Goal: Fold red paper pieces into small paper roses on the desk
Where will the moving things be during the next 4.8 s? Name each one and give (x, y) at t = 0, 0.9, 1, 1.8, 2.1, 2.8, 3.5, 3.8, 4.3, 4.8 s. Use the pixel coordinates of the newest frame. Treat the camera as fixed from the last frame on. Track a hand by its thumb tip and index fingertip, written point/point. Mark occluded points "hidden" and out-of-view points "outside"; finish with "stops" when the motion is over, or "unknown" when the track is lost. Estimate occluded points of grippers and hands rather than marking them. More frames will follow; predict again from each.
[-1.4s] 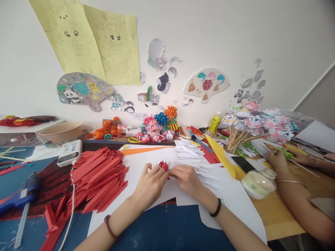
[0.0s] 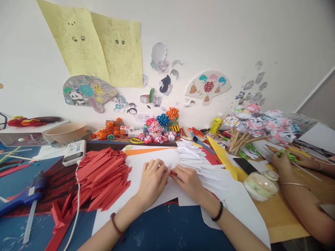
small red and white paper rose: (170, 171) (165, 177) (165, 176) (165, 174) (166, 172) (166, 169) (170, 172) (170, 173) (168, 172) (167, 171)
right hand: (171, 175)/(173, 177) (169, 180)/(169, 184) (169, 181)/(169, 184) (168, 179)/(168, 175) (168, 176)/(170, 173) (168, 179)/(166, 175) (172, 174)/(171, 178) (170, 172)/(172, 178) (170, 172)/(170, 177) (170, 175)/(169, 175)

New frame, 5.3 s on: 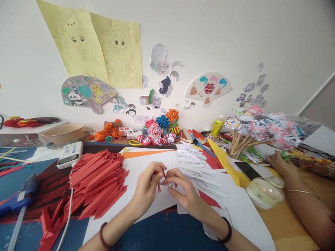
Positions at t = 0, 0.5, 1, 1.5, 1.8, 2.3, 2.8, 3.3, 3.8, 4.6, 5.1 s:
small red and white paper rose: (162, 178) (164, 178) (167, 182) (164, 183) (161, 176) (164, 173) stops
left hand: (161, 171)/(162, 177) (162, 170)/(163, 175) (165, 175)/(166, 181) (161, 174)/(162, 180) (159, 171)/(161, 176) (157, 171)/(162, 169) (166, 181)/(169, 179) (166, 182)/(170, 180) (166, 182)/(169, 179) (167, 181)/(171, 178) (166, 184)/(164, 188)
right hand: (168, 187)/(162, 186) (169, 185)/(171, 179) (170, 185)/(172, 191) (168, 189)/(170, 196) (171, 181)/(172, 186) (169, 182)/(173, 187) (169, 183)/(169, 182) (174, 180)/(169, 181) (174, 180)/(169, 180) (174, 181)/(172, 185) (173, 183)/(168, 182)

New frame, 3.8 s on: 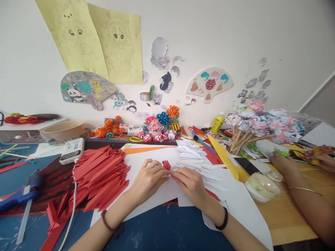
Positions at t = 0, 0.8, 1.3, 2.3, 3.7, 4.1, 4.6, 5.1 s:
small red and white paper rose: (166, 166) (169, 166) (168, 167) (169, 170) (166, 173) (168, 175) (167, 177) (166, 177)
left hand: (168, 176)/(170, 173) (168, 176)/(172, 173) (168, 178)/(165, 183) (171, 180)/(172, 181) (165, 166)/(163, 173) (165, 167)/(164, 173) (168, 173)/(165, 176) (167, 174)/(163, 175)
right hand: (175, 175)/(171, 175) (175, 176)/(173, 179) (174, 178)/(170, 176) (176, 173)/(173, 179) (173, 180)/(173, 185) (175, 179)/(175, 186) (172, 180)/(173, 185) (173, 184)/(173, 189)

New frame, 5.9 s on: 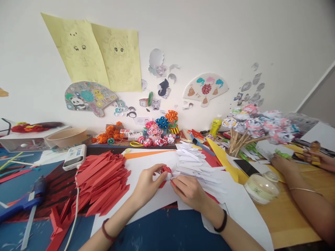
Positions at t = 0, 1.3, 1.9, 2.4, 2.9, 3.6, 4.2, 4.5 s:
small red and white paper rose: (166, 174) (163, 167) (167, 168) stops
left hand: (166, 171)/(169, 169) (165, 179)/(164, 183) (167, 178)/(169, 177) stops
right hand: (173, 183)/(172, 187) (172, 178)/(172, 182) (173, 178)/(171, 177) (173, 178)/(171, 179) (174, 176)/(173, 177) (172, 179)/(170, 178) stops

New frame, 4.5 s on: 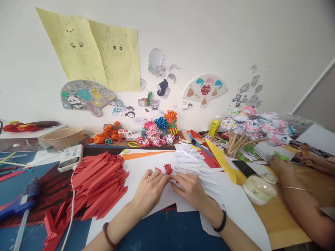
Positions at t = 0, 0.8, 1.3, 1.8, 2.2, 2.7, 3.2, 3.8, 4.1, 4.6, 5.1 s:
small red and white paper rose: (167, 169) (168, 171) (168, 171) (167, 171) (165, 173) (165, 172) (166, 172) (166, 174) (167, 175) (167, 174) (170, 176)
left hand: (164, 180)/(170, 180) (166, 182)/(172, 181) (165, 181)/(171, 180) (166, 183)/(170, 183) (165, 189)/(163, 193) (164, 186)/(163, 189) (166, 186)/(163, 191) (167, 188)/(163, 192) (166, 187)/(163, 193) (167, 186)/(167, 185) (168, 182)/(169, 187)
right hand: (172, 181)/(171, 179) (174, 181)/(171, 181) (174, 181)/(174, 186) (173, 182)/(170, 181) (171, 188)/(173, 192) (173, 184)/(173, 190) (172, 183)/(171, 187) (173, 185)/(172, 192) (173, 185)/(171, 192) (172, 182)/(170, 185) (177, 180)/(173, 185)

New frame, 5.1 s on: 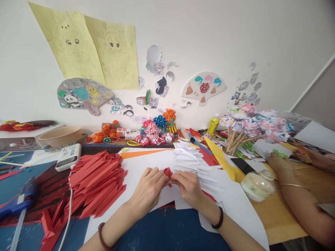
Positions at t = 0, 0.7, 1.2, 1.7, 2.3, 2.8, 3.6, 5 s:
small red and white paper rose: (167, 174) (169, 172) (167, 173) (168, 174) (170, 175) (166, 177) (164, 178) (160, 178)
left hand: (166, 180)/(167, 185) (162, 181)/(166, 182) (166, 178)/(167, 180) (162, 177)/(167, 178) (167, 177)/(167, 181) (166, 176)/(165, 181) (162, 173)/(163, 177) (159, 172)/(161, 177)

